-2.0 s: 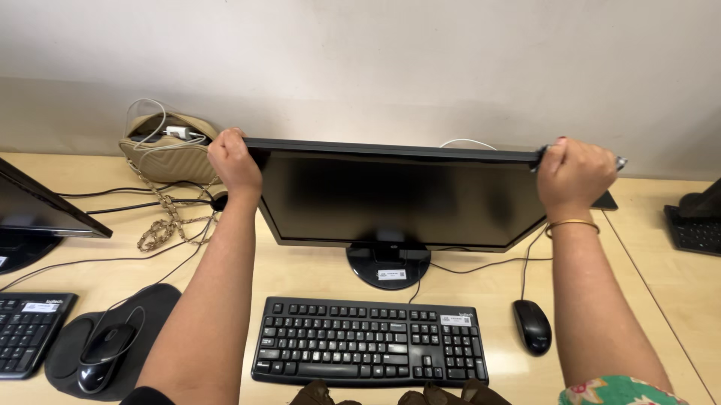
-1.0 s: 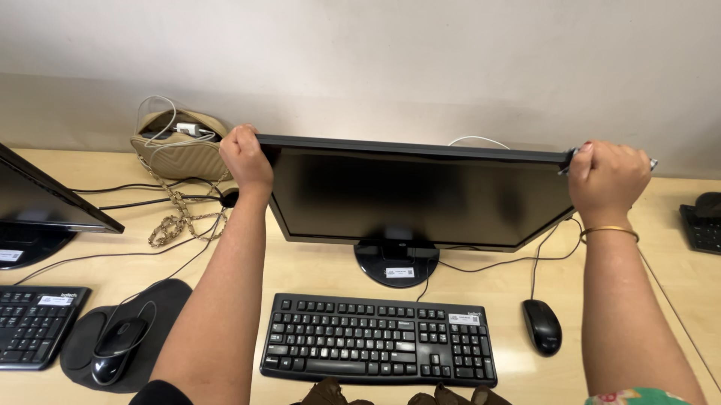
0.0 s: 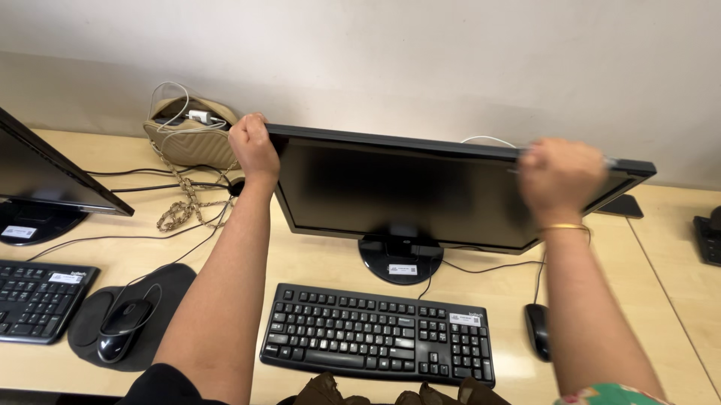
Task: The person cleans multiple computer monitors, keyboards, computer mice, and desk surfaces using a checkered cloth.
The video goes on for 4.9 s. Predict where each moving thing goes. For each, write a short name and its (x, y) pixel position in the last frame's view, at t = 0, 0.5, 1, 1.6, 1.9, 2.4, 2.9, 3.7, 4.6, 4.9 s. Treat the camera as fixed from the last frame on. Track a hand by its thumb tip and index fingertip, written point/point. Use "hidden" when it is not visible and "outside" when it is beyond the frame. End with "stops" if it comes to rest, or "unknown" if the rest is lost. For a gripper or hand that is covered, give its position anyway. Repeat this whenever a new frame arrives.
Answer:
checkered cloth: (606, 164) (535, 156) (370, 233) (312, 238) (425, 257) (382, 252) (307, 256) (599, 313) (532, 226) (526, 220)
left hand: (254, 118)/(262, 134) (255, 119)/(266, 134) (263, 125)/(269, 142) (270, 122)/(277, 137) (262, 125)/(270, 141) (258, 125)/(265, 142) (284, 122)/(291, 140) (245, 118)/(239, 105) (466, 287)/(466, 264) (454, 288)/(454, 263)
right hand: (537, 152)/(536, 158) (453, 149)/(462, 149) (389, 249)/(371, 237) (331, 257)/(317, 247) (409, 269)/(412, 250) (357, 269)/(371, 244) (286, 294)/(294, 261) (648, 328)/(630, 305) (515, 245)/(510, 235) (501, 232)/(510, 220)

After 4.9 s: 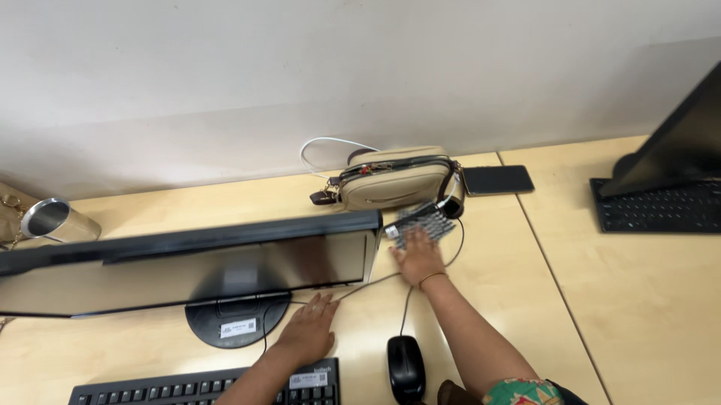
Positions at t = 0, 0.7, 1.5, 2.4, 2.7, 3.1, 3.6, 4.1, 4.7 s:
checkered cloth: (421, 226) (400, 280) (507, 326) (518, 233) (407, 309) (571, 324) (491, 402) outside (127, 390)
black wired mouse: (407, 368) (407, 368) (407, 369) (370, 318) (365, 314) (367, 322) stops
left hand: (331, 335)/(334, 300) (340, 329)/(337, 291) (383, 385)/(426, 355) (362, 342)/(387, 315) (361, 332)/(380, 305) (345, 358)/(361, 314) (196, 385)/(193, 344) outside outside/(116, 376)
right hand: (391, 248)/(406, 228) (432, 268)/(422, 249) (462, 337)/(472, 308) (493, 254)/(492, 248) (393, 355)/(390, 324) (531, 329)/(552, 309) outside/(471, 378) (197, 380)/(172, 375) (140, 350)/(110, 385)

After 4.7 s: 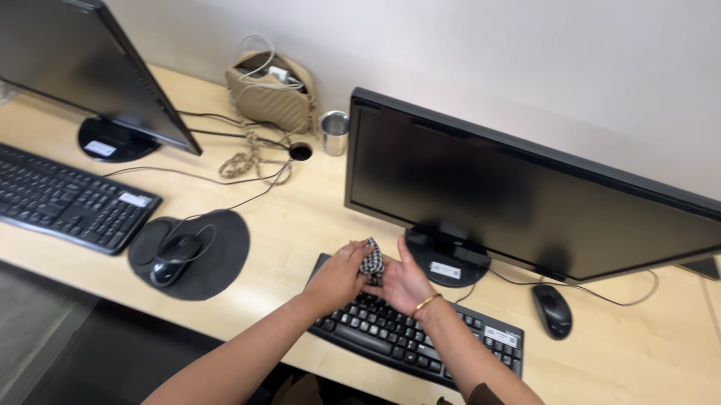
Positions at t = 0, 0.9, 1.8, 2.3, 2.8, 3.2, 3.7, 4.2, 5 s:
checkered cloth: (371, 260) (312, 205) (436, 194) (391, 173) (333, 214) (323, 202) (325, 206) (299, 225) (288, 227)
left hand: (362, 278)/(367, 248) (330, 227)/(336, 208) (437, 218)/(453, 210) (407, 192)/(412, 177) (347, 241)/(357, 222) (345, 223)/(347, 202) (344, 231)/(350, 209) (317, 253)/(326, 230) (309, 254)/(314, 228)
right hand: (401, 236)/(357, 251) (469, 79)/(474, 88) (465, 139)/(474, 136) (464, 133)/(473, 132) (447, 101)/(461, 112) (432, 92)/(445, 110) (439, 86)/(449, 105) (442, 82)/(453, 101) (440, 75)/(451, 98)

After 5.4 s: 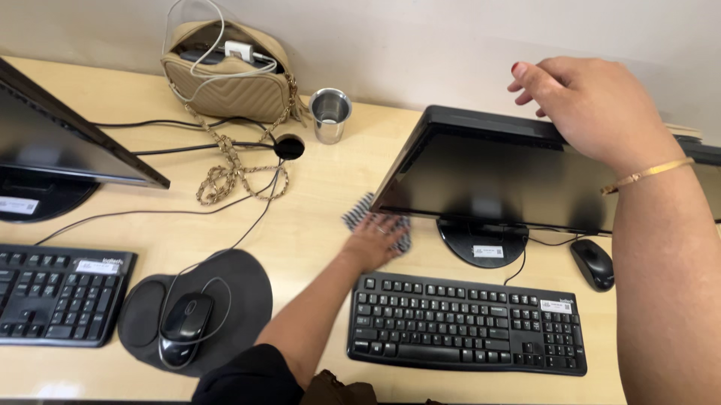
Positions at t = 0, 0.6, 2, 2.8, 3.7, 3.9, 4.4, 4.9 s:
checkered cloth: (375, 222) (303, 255) (343, 203) (362, 206) (315, 205) (352, 198) (346, 185) (309, 268)
left hand: (405, 251)/(409, 224) (336, 284)/(341, 248) (377, 230)/(369, 199) (390, 237)/(388, 211) (345, 228)/(342, 198) (382, 228)/(378, 207) (375, 219)/(370, 186) (332, 308)/(338, 274)

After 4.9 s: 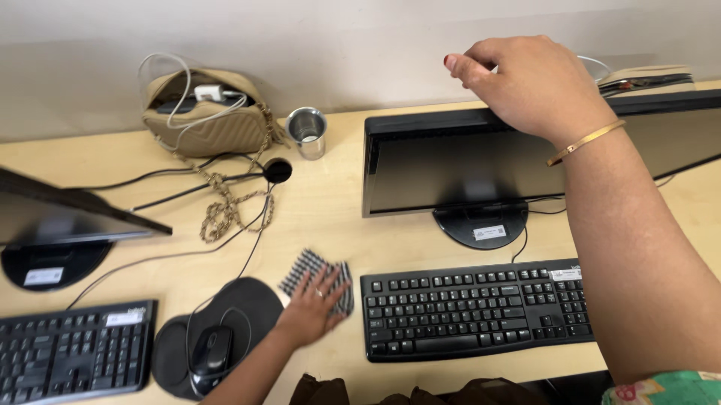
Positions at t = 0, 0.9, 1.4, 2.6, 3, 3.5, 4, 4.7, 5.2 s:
checkered cloth: (318, 280) (342, 222) (393, 246) (529, 291) (508, 313) (536, 317) (563, 335) (587, 272) (607, 260)
left hand: (346, 315)/(347, 282) (372, 250)/(373, 223) (388, 252)/(397, 242) (502, 284)/(504, 277) (492, 288)/(488, 273) (496, 287)/(510, 283) (568, 320)/(586, 305) (536, 295)/(525, 267) (535, 270)/(528, 250)
right hand: (453, 60)/(471, 74) (455, 53)/(472, 68) (480, 47)/(475, 32) (531, 321)/(561, 262) (558, 319)/(553, 307) (551, 380)/(550, 361) (578, 357)/(574, 299) (578, 304)/(581, 282) (585, 277)/(583, 252)

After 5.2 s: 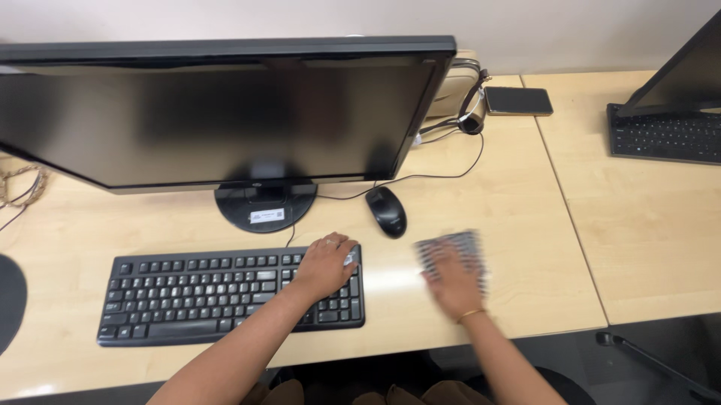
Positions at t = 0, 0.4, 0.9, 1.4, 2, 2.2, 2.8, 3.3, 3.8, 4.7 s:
checkered cloth: (452, 259) (484, 236) (502, 227) (477, 266) (421, 307) (421, 307) (504, 262) (440, 246) (546, 210) (532, 262)
left hand: (353, 265)/(353, 243) (360, 258)/(355, 243) (417, 258)/(419, 243) (370, 287)/(375, 258) (343, 326)/(351, 289) (348, 317)/(354, 281) (417, 257)/(420, 236) (399, 244)/(401, 229) (387, 243)/(393, 228) (392, 238)/(399, 219)
right hand: (426, 275)/(434, 250) (461, 246)/(470, 220) (482, 232)/(486, 211) (461, 278)/(456, 255) (400, 330)/(393, 301) (404, 333)/(394, 303) (479, 277)/(482, 249) (427, 274)/(423, 247) (515, 211)/(531, 192) (504, 273)/(512, 245)

